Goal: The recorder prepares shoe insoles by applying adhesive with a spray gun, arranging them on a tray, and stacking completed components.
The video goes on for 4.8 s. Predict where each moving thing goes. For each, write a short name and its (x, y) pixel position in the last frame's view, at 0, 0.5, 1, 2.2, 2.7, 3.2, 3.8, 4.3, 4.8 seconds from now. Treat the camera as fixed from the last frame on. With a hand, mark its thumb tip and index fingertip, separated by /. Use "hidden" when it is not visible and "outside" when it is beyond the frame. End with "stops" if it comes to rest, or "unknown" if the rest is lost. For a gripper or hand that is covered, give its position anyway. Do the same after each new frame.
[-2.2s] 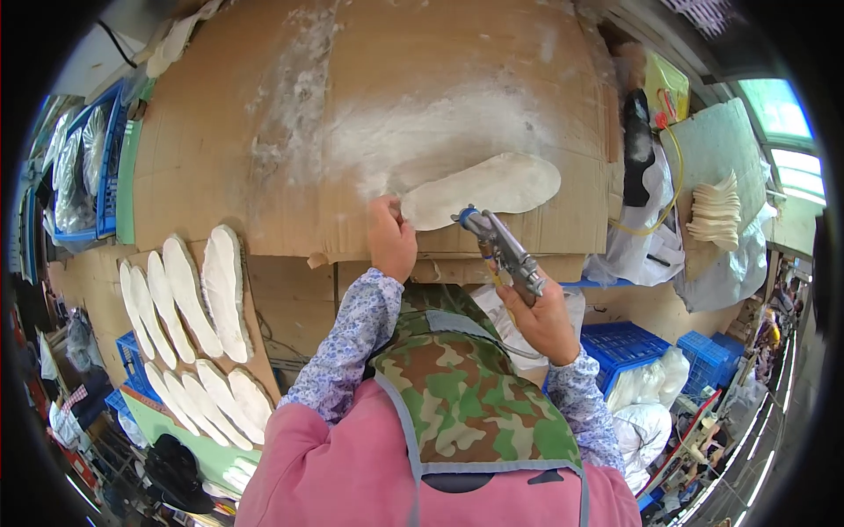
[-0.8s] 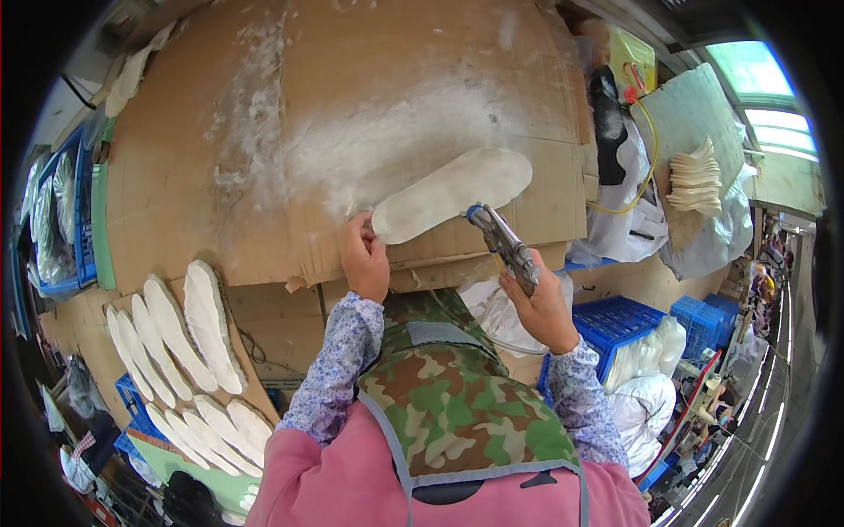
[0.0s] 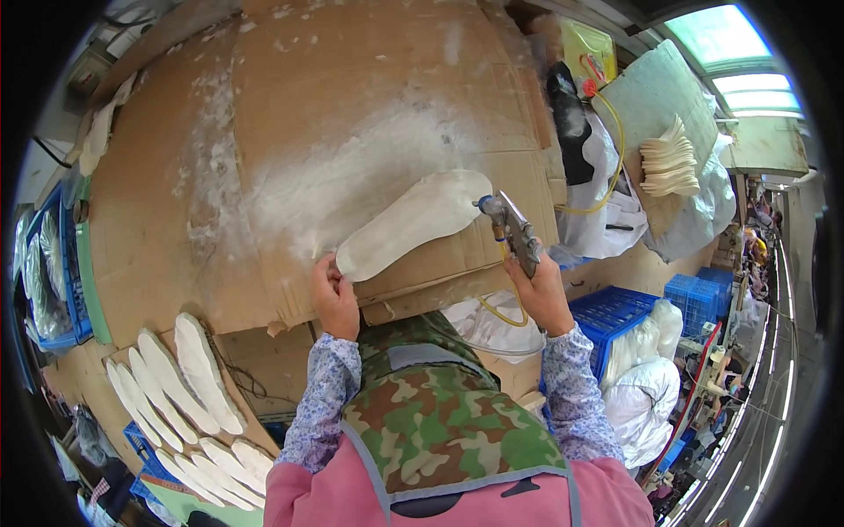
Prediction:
white fleece-lined insole: (413, 221) (411, 221) (413, 223) (437, 223) (451, 259) (277, 509) (325, 523) (338, 524) outside
metal spray gun: (512, 228) (518, 231) (467, 255) (547, 142) (557, 160) hidden hidden hidden hidden
left hand: (345, 277)/(334, 257) (342, 277)/(332, 257) (347, 278)/(337, 256) (392, 267)/(385, 231) (445, 337)/(423, 251) outside/(277, 524) outside (384, 526)/outside outside
right hand: (509, 263)/(516, 245) (516, 265)/(523, 249) (475, 287)/(480, 268) (550, 156)/(544, 162) (511, 177)/(479, 184) (238, 350)/(235, 378) (275, 510)/(285, 505) (293, 512)/(299, 504) outside

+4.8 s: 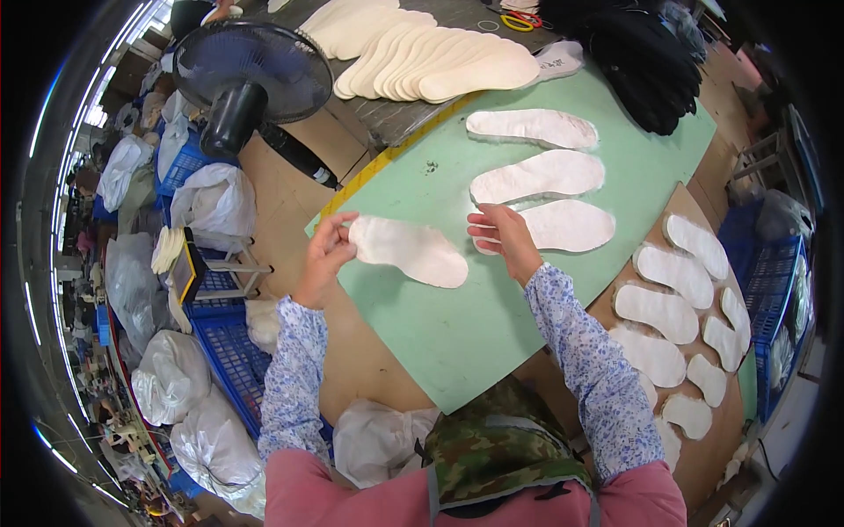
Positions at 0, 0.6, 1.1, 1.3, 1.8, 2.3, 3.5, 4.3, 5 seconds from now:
white fleece-lined insole: (409, 249) (422, 120) (429, 177) (424, 181) (491, 161) stops
cardboard tray of white insoles: (679, 329) (679, 329) (679, 329) (679, 329) (679, 329) (679, 329) (658, 321) (288, 389) (167, 304)
left hand: (353, 250)/(355, 216) (380, 109)/(381, 83) (362, 213)/(360, 197) (354, 214)/(356, 201) (354, 206)/(336, 176) (454, 293)/(452, 298) (515, 393)/(520, 364) (296, 493)/(296, 476) (221, 420)/(216, 402)
right hand: (489, 209)/(480, 213) (530, 305)/(522, 301) (531, 310)/(528, 304) (539, 288)/(538, 279) (454, 272)/(451, 256) (561, 419)/(554, 418) (651, 444)/(658, 420) (451, 446)/(447, 437) (247, 279)/(244, 277)

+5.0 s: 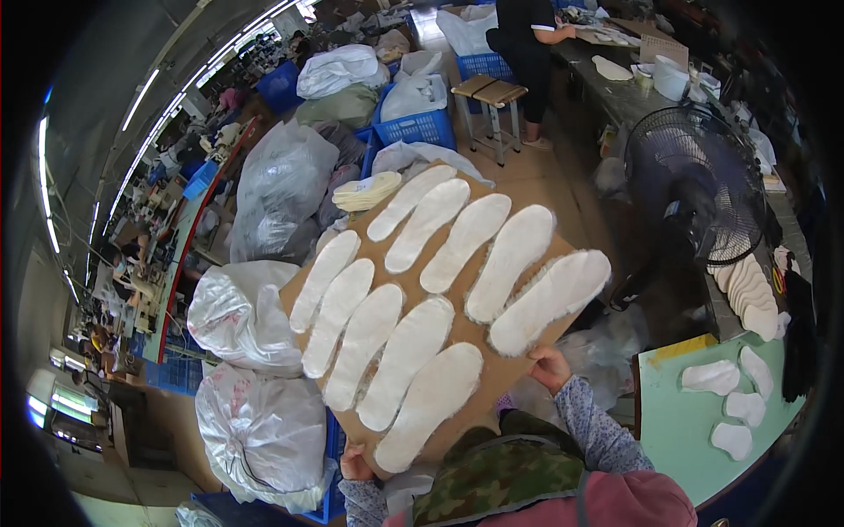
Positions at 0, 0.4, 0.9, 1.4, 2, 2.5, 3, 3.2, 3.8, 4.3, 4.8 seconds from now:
cardboard tray of white insoles: (429, 306) (416, 178) (415, 113) (411, 107) (410, 131) (369, 115) hidden hidden hidden hidden hidden
left hand: (360, 449)/(355, 419) (362, 297)/(358, 278) (388, 182)/(383, 176) (413, 158)/(406, 158) (415, 171)/(414, 172) (378, 190)/(369, 198) (379, 300)/(352, 333) (387, 351)/(373, 396) (455, 517)/outside outside outside
right hand: (529, 353)/(520, 345) (502, 216)/(496, 212) (480, 142)/(473, 139) (460, 124)/(460, 124) (456, 126)/(454, 128) (388, 180)/(386, 187) (352, 315)/(352, 317) (366, 383)/(369, 379) outside outside outside

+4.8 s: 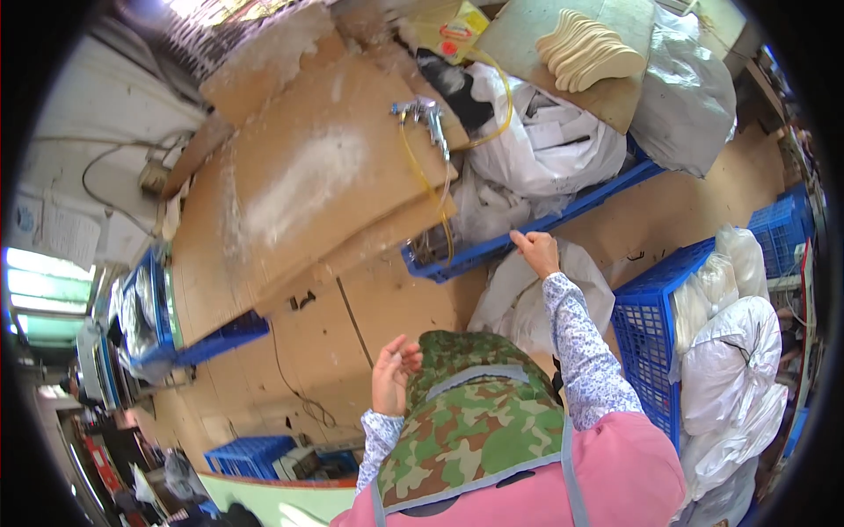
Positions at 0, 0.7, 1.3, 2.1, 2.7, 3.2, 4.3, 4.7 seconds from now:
stack of beige insoles: (587, 53) (587, 53) (587, 53) (589, 53) (573, 11) (366, 26) (184, 284) (202, 252)
left hand: (398, 356)/(402, 339) (420, 216)/(437, 208) (517, 110)/(517, 113) (527, 46)/(531, 44) (540, 16)/(543, 5) (321, 68)/(316, 35) (173, 293)/(180, 287) (190, 244)/(187, 233)
right hand: (515, 244)/(521, 235) (529, 205)/(523, 198) (529, 135)/(531, 132) (595, 79)/(613, 83) (592, 41)/(592, 37) (387, 46)/(364, 49) (187, 292)/(192, 291) (200, 295)/(207, 297)

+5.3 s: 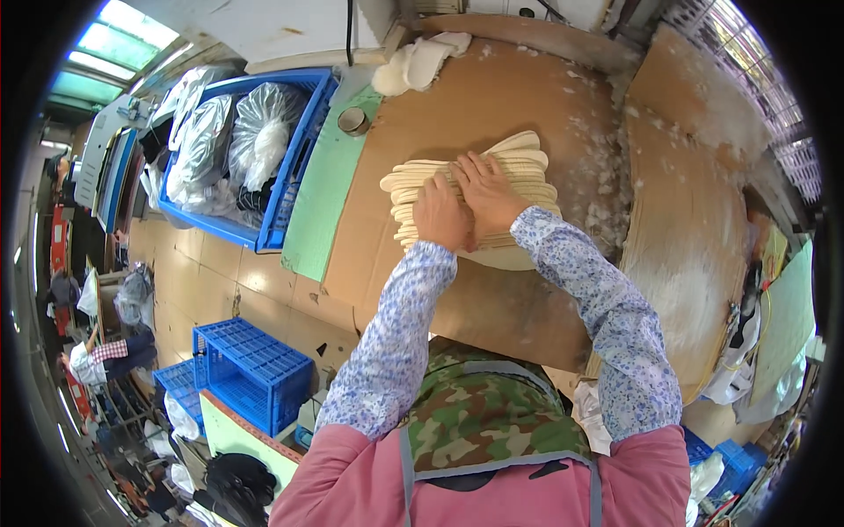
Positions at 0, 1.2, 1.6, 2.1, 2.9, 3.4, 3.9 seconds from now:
stack of beige insoles: (472, 200) (494, 199) (497, 184) (511, 186) (503, 181) stops
thin rubber band: hidden hidden hidden hidden (675, 292) (679, 302) (605, 344)
left hand: (453, 200)/(444, 180) (363, 184)/(368, 185) (410, 154)/(414, 152) (414, 149)/(415, 142) (626, 278)/(638, 259) (614, 316)/(615, 292) (592, 327)/(594, 335)
right hand: (474, 244)/(458, 165) (490, 250)/(462, 175) (493, 243)/(488, 207) (478, 251)/(480, 227) (653, 284)/(650, 284) (666, 297)/(665, 293) (627, 320)/(618, 317)

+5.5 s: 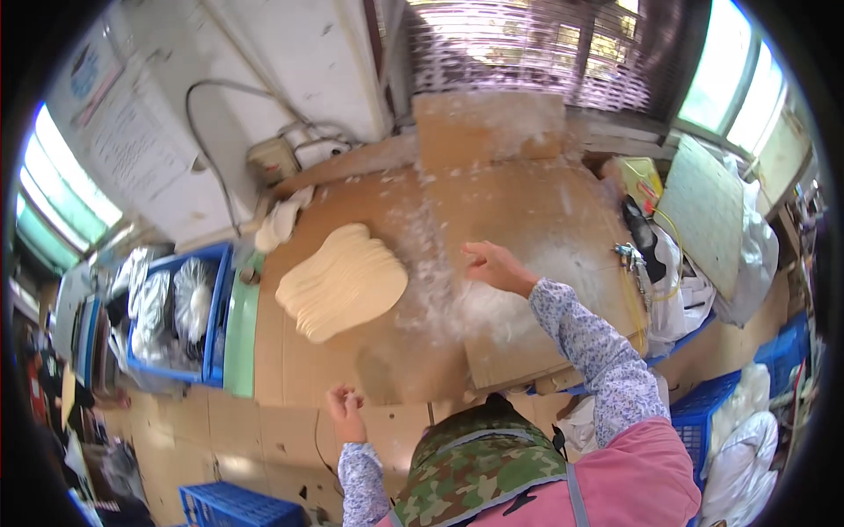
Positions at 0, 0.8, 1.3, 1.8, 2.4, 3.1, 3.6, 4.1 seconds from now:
left hand: (345, 401)/(340, 392) (394, 387)/(388, 377) (391, 390)/(383, 381) (385, 389)/(379, 384) (383, 385)/(377, 379) (376, 384)/(369, 378) (371, 382)/(366, 377) (376, 375)/(370, 373)
right hand: (458, 269)/(463, 266) (478, 46)/(480, 44) (472, 37)/(472, 36) (491, 44)/(494, 45) (516, 70)/(518, 74) (540, 77)/(542, 77) (554, 87)/(554, 87) (586, 93)/(587, 95)

